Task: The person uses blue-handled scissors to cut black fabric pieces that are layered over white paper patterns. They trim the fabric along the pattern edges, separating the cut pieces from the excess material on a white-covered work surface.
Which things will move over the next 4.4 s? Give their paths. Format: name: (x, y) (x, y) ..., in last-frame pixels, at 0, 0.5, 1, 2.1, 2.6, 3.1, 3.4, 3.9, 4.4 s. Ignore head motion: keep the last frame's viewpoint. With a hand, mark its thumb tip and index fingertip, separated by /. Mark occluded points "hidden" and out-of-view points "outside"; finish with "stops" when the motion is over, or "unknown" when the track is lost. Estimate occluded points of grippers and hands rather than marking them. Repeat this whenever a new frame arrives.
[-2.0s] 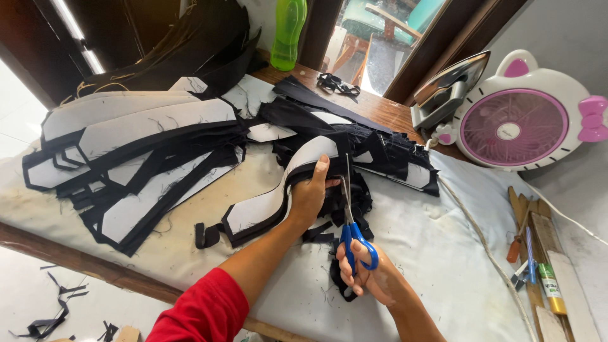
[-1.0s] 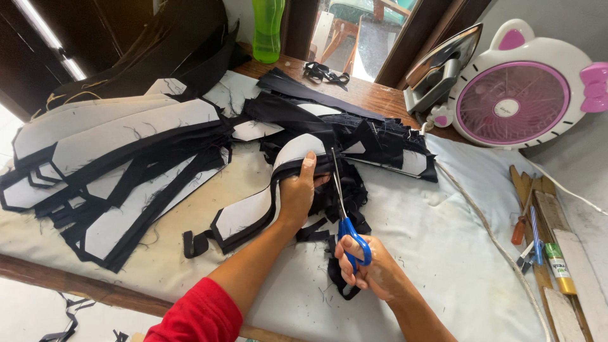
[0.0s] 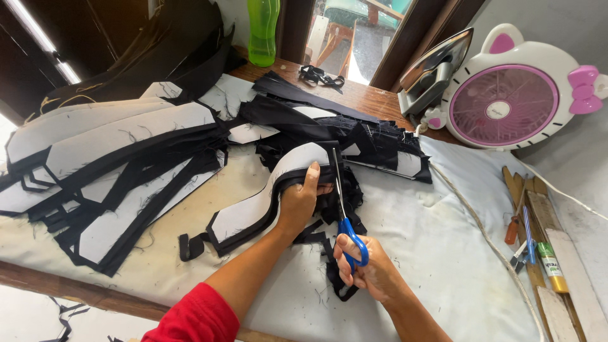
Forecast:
black fabric strip with white pattern: (272, 190) (269, 190) (276, 192) (276, 192) (275, 191) (269, 189) (267, 184) (271, 176) (270, 175)
left hand: (316, 164)/(330, 171) (313, 163)/(326, 170) (326, 174)/(338, 180) (327, 175)/(335, 189) (324, 178)/(326, 197) (310, 176)/(300, 190) (307, 175)/(289, 186) (308, 180)/(288, 187) (306, 180)/(286, 186)
right hand: (337, 236)/(338, 258) (334, 240)/(338, 262) (345, 231)/(340, 255) (340, 234)/(341, 258) (336, 238)/(339, 261) (333, 241)/(334, 265) stops

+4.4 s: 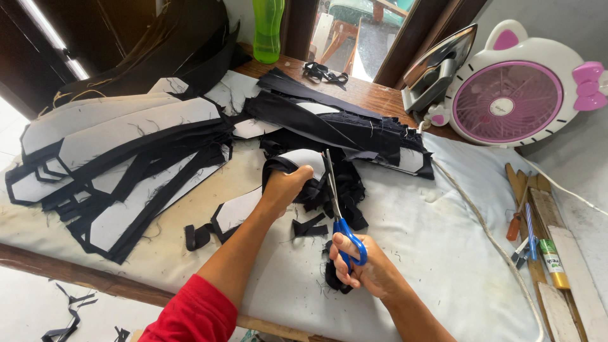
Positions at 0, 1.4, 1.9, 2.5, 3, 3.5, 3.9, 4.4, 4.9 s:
blue-handled scissors: (339, 220) (338, 224) (332, 231) (331, 233) (330, 233) (332, 233) (346, 216) (351, 213) (404, 201)
black fabric strip with white pattern: (274, 168) (267, 153) (253, 148) (256, 148) (256, 148) (256, 148) (135, 137) (110, 109) (110, 109)
left hand: (309, 173)/(289, 179) (300, 163)/(305, 163) (281, 162)/(285, 165) (285, 167)/(285, 175) (284, 168)/(296, 175) (283, 166)/(289, 175) (105, 108)/(137, 97) (189, 101)/(213, 108) (314, 147)/(316, 145)
right hand: (333, 234)/(334, 259) (332, 241)/(334, 261) (326, 248)/(335, 270) (325, 251)/(336, 272) (323, 252)/(335, 271) (324, 252)/(335, 271) (337, 230)/(340, 251) (342, 226)/(344, 247) (385, 203)/(375, 218)

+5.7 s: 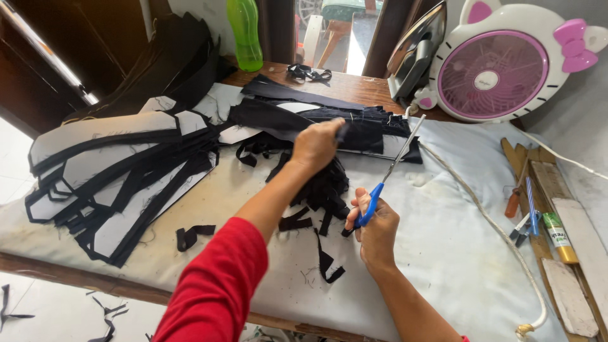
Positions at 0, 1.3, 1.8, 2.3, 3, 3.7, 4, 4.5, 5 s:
blue-handled scissors: (381, 185) (360, 188) (364, 180) (348, 186) (314, 209) stops
black fabric strip with white pattern: (309, 123) (265, 176) (287, 194) (267, 174) (240, 168) stops
left hand: (333, 135)/(343, 122) (255, 162)/(266, 166) (263, 173)/(285, 172) (304, 164)/(300, 178) (274, 153)/(277, 150) (270, 155)/(273, 152) (281, 161)/(281, 157) (282, 162)/(284, 163) (284, 160)/(285, 157)
right hand: (359, 189)/(353, 206) (341, 194)/(339, 211) (341, 193)/(342, 206) (335, 201)/(329, 213) (313, 226)/(312, 247) (305, 231)/(313, 251) (310, 227)/(312, 247) (307, 226)/(314, 247) (310, 232)/(311, 247)

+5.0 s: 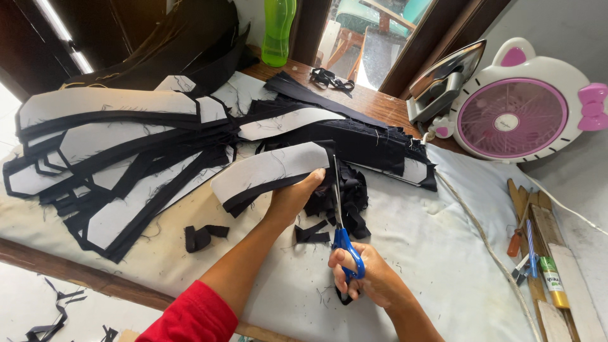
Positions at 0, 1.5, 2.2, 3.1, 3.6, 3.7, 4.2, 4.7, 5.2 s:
black fabric strip with white pattern: (272, 172) (259, 168) (277, 178) (272, 174) (274, 176) (274, 176) (267, 166) (273, 155) (275, 156)
left hand: (322, 171)/(319, 166) (300, 160)/(301, 159) (325, 182)/(324, 189) (323, 175)/(325, 176) (326, 181)/(329, 188) (325, 181)/(330, 189) (315, 177)/(316, 183) (309, 183)/(331, 159) (312, 184)/(332, 162)

